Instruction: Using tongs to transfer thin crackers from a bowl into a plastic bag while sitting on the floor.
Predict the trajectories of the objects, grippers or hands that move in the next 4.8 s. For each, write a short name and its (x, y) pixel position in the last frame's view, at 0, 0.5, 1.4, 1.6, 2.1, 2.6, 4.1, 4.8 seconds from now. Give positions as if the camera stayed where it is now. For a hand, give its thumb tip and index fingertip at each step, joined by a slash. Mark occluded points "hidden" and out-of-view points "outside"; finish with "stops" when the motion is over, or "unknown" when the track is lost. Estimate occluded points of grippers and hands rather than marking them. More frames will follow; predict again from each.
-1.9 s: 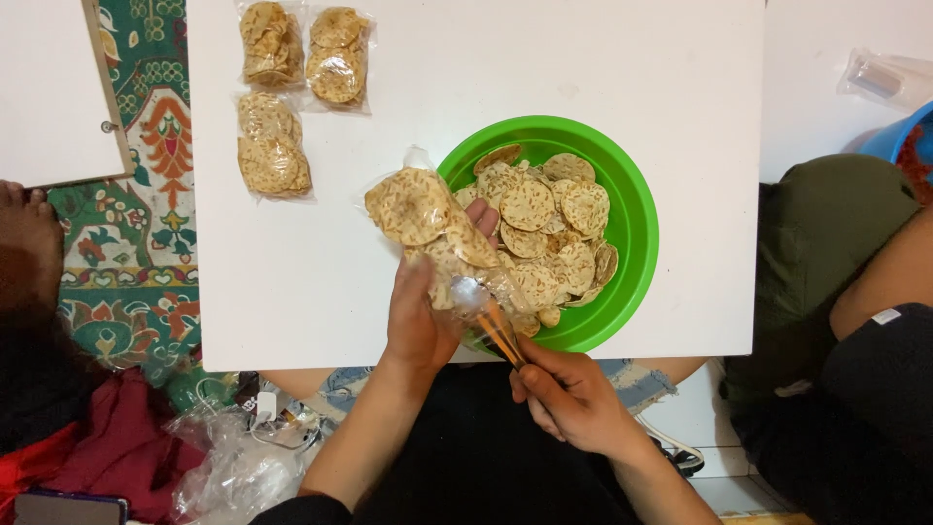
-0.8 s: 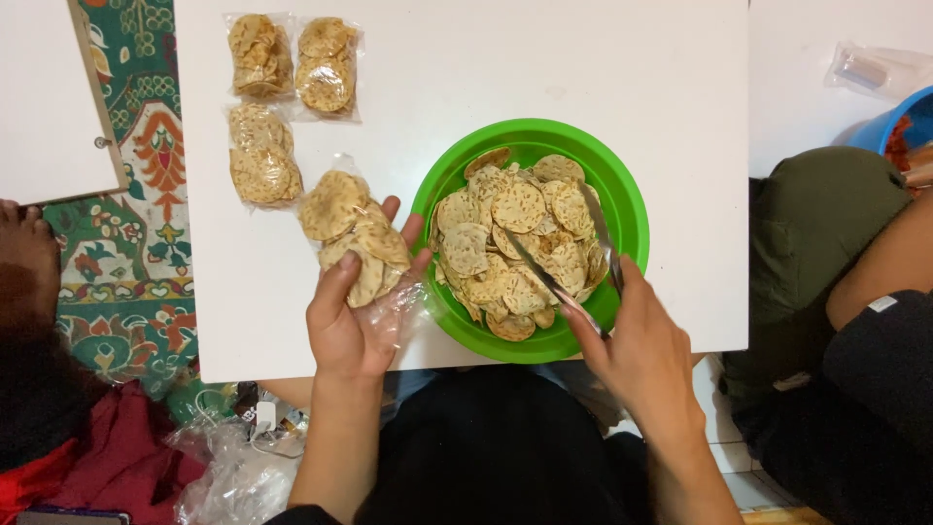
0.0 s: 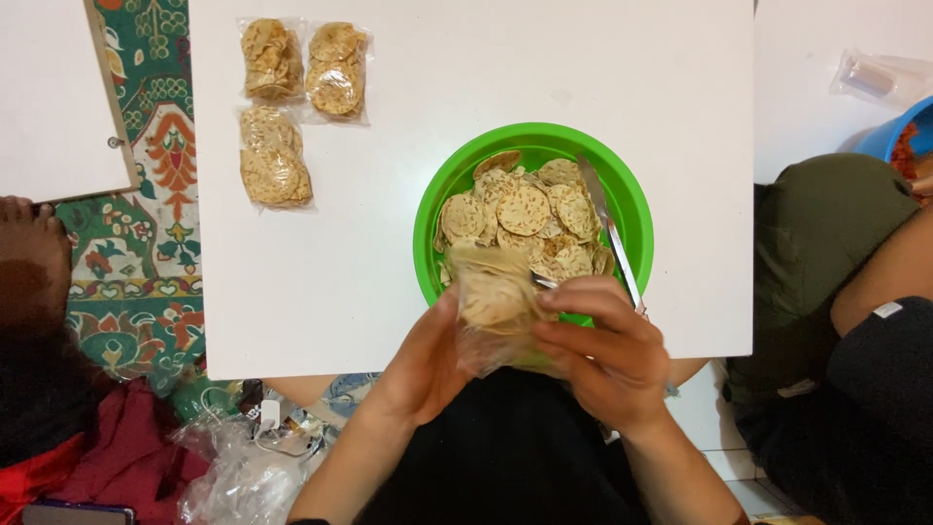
clear plastic bag of crackers: (496, 303) (495, 374) (487, 372) (488, 374) (481, 353) (481, 354) (489, 368) (480, 368)
left hand: (446, 295)/(493, 263) (496, 422)/(491, 385) (460, 386)/(455, 383) (454, 384)/(456, 378) (459, 358)/(460, 351) (446, 351)/(449, 348) (471, 375)/(481, 354) (454, 387)/(465, 342)
right hand: (532, 345)/(536, 331) (531, 390)/(519, 375) (535, 384)/(516, 383) (533, 389)/(522, 376) (507, 351)/(501, 334) (512, 346)/(505, 335) (488, 378)/(491, 373) (490, 380)/(485, 388)

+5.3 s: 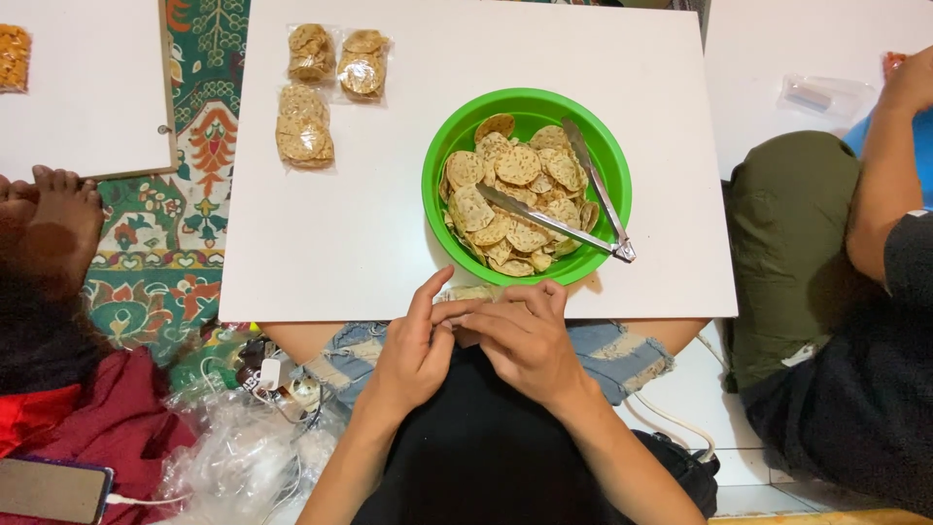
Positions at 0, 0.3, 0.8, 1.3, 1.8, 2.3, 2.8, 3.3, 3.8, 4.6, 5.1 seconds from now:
clear plastic bag of crackers: (465, 302) (467, 301) (472, 304) (476, 302) (471, 303) (475, 300) (475, 306) (473, 300) (476, 316) (467, 309) (458, 319)
left hand: (440, 327)/(453, 266) (445, 320)/(451, 269) (461, 317)/(461, 308) (444, 311)/(447, 292) (441, 301)/(444, 297) (454, 306)/(446, 274) (452, 297)/(455, 292) (450, 293)/(452, 292) (449, 311)/(452, 312) (448, 340)/(463, 298) (463, 310)/(459, 292)
right hand: (477, 318)/(462, 319) (499, 316)/(481, 315) (499, 304)/(507, 276) (504, 301)/(513, 280) (499, 302)/(507, 285) (502, 300)/(510, 281) (501, 301)/(499, 287) (506, 295)/(500, 289) (505, 317)/(506, 309) (490, 325)/(484, 304) (495, 309)/(491, 302)

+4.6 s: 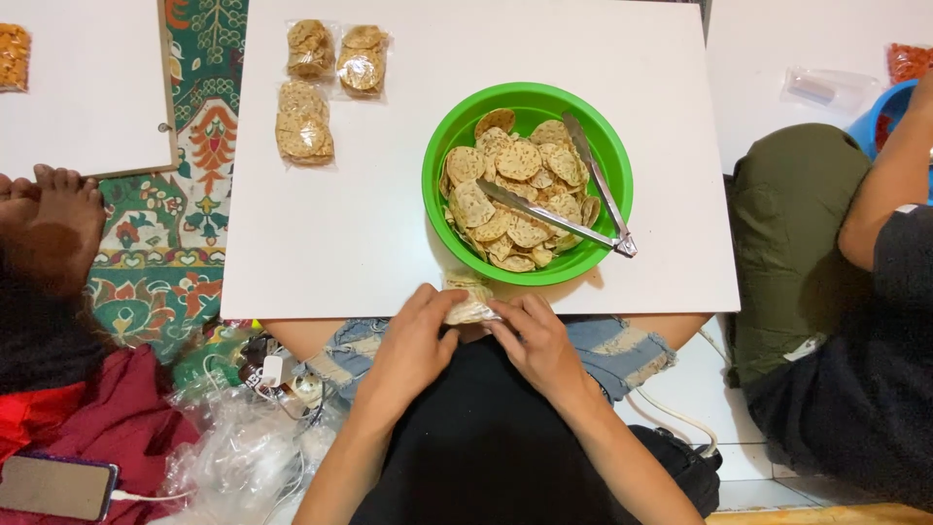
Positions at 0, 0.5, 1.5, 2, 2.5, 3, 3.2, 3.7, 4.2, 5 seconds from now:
clear plastic bag of crackers: (468, 303) (460, 314) (388, 223) (348, 120) stops
clear plastic bag: hidden hidden hidden hidden hidden hidden hidden hidden (376, 407) (492, 324)
left hand: (451, 337)/(465, 295) (465, 307)/(461, 289) (421, 274)/(407, 242) (393, 173)/(368, 139) (364, 405)/(356, 408) (343, 470)/(344, 462) (349, 459)/(347, 457) (355, 429)/(351, 433) (367, 398)/(368, 380) (480, 296)/(463, 267)
right hand: (492, 321)/(486, 301) (497, 306)/(493, 299) (490, 321)/(488, 308) (494, 324)/(489, 310) (495, 328)/(494, 314) (495, 330)/(494, 314) (495, 331)/(493, 315) (494, 332)/(492, 315) (493, 336)/(488, 318) (509, 316)/(505, 306)

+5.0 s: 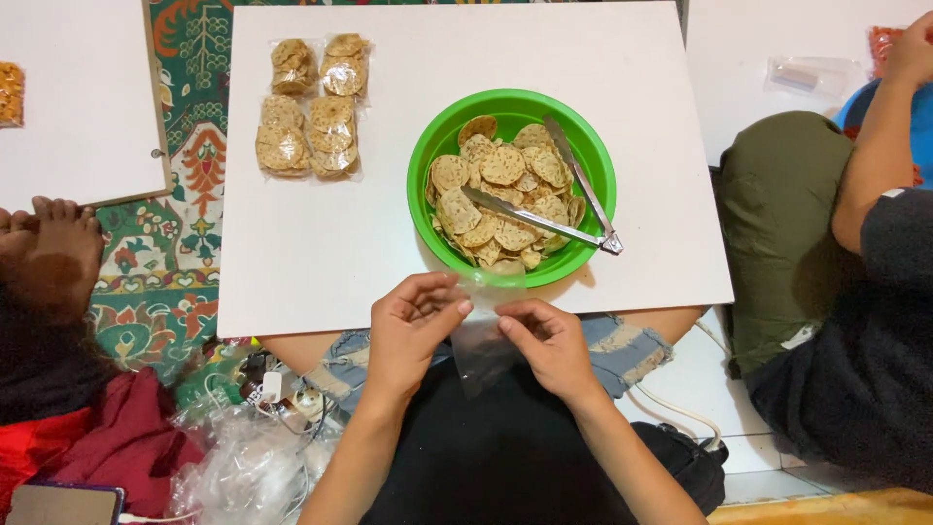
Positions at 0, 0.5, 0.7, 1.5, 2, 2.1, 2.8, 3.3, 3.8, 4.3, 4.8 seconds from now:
clear plastic bag: (484, 332) (450, 314) (448, 299) (462, 304) (467, 296) (460, 297) (443, 292) (439, 296) (454, 299) (462, 302) (456, 296)
left hand: (470, 305)/(453, 277) (415, 274)/(400, 268) (387, 267)/(373, 268) (394, 271)/(396, 267) (467, 318)/(459, 312) (502, 343)/(485, 319) (462, 296)/(457, 301) (475, 309)/(454, 310) (448, 297)/(445, 302) (449, 310)/(442, 315) (448, 297)/(430, 311)
right hand: (501, 323)/(497, 313) (489, 340)/(487, 334) (508, 316)/(502, 315) (535, 298)/(533, 290) (520, 303)/(522, 294) (503, 321)/(511, 310) (491, 311)/(487, 306) (484, 319)/(485, 318) (480, 313)/(480, 312) (494, 308)/(487, 294) (476, 316)/(482, 314)

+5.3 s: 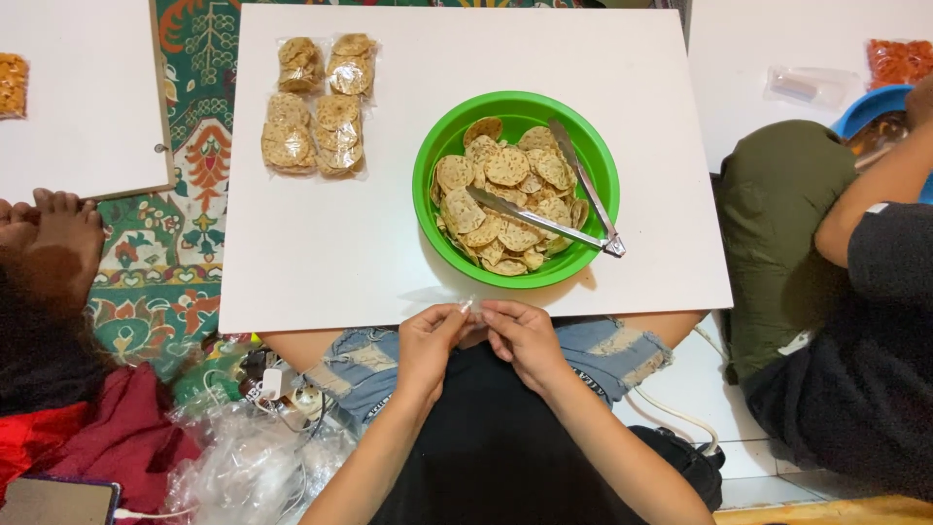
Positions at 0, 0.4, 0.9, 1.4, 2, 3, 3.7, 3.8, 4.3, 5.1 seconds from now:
metal tongs: (560, 207) (560, 207) (560, 207) (560, 207) (560, 207) (560, 207) (560, 207) (560, 207) (560, 207) (546, 276)
clear plastic bag: (455, 303) (468, 306) (466, 300) (468, 311) (471, 317) (482, 320) (474, 316) (473, 317) (449, 313) (432, 310)
left hand: (466, 310)/(470, 309) (466, 327)/(458, 328) (467, 311)/(463, 312) (451, 312)/(441, 320) (480, 337)/(460, 334) (447, 319)/(455, 328) (448, 330)/(445, 355) (446, 337)/(457, 355) (440, 327)/(448, 302) (420, 325)/(435, 294)
right hand: (484, 312)/(479, 304) (485, 328)/(491, 316) (484, 321)/(484, 313) (485, 326)/(493, 318) (482, 335)/(483, 322) (519, 310)/(511, 290) (501, 323)/(501, 327) (498, 324)/(493, 333) (543, 245)/(595, 198) (578, 257)/(574, 282)

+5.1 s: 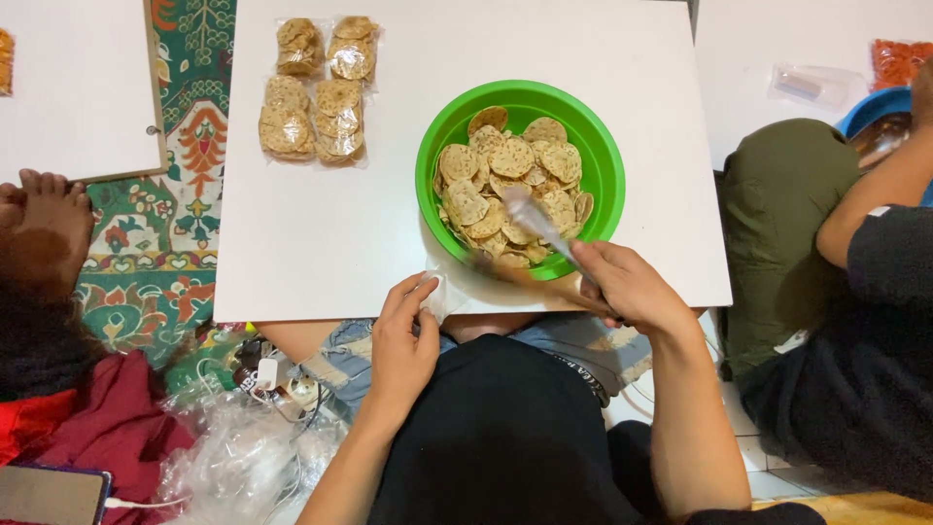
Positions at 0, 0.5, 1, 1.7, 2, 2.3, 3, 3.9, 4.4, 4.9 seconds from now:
metal tongs: (551, 262) (614, 240) (590, 237) (574, 219) (554, 205) (537, 187) (519, 326) (474, 334) (459, 344) (463, 347)
clear plastic bag: (433, 295) (434, 294) (433, 291) (433, 292) (433, 295) (433, 294) (414, 293) (379, 262) (371, 287) (395, 304)
thin round cracker: (512, 157) (512, 157) (512, 157) (512, 157) (499, 141) (494, 136) (448, 278) (407, 287) (396, 304) (390, 306)
left hand: (421, 310)/(436, 279) (423, 310)/(435, 276) (425, 311)/(435, 277) (428, 312)/(437, 281) (430, 313)/(438, 281) (429, 312)/(440, 286) (423, 296)/(410, 276) (401, 291)/(381, 273) (374, 285)/(369, 236) (353, 304)/(387, 232)
right hand: (583, 244)/(578, 269) (654, 243)/(577, 249) (626, 245)/(580, 264) (582, 207)/(580, 246) (561, 210)/(563, 230) (541, 195)/(545, 214) (542, 372)/(524, 328) (496, 373)/(483, 330) (490, 385)/(468, 339) (493, 382)/(466, 341)

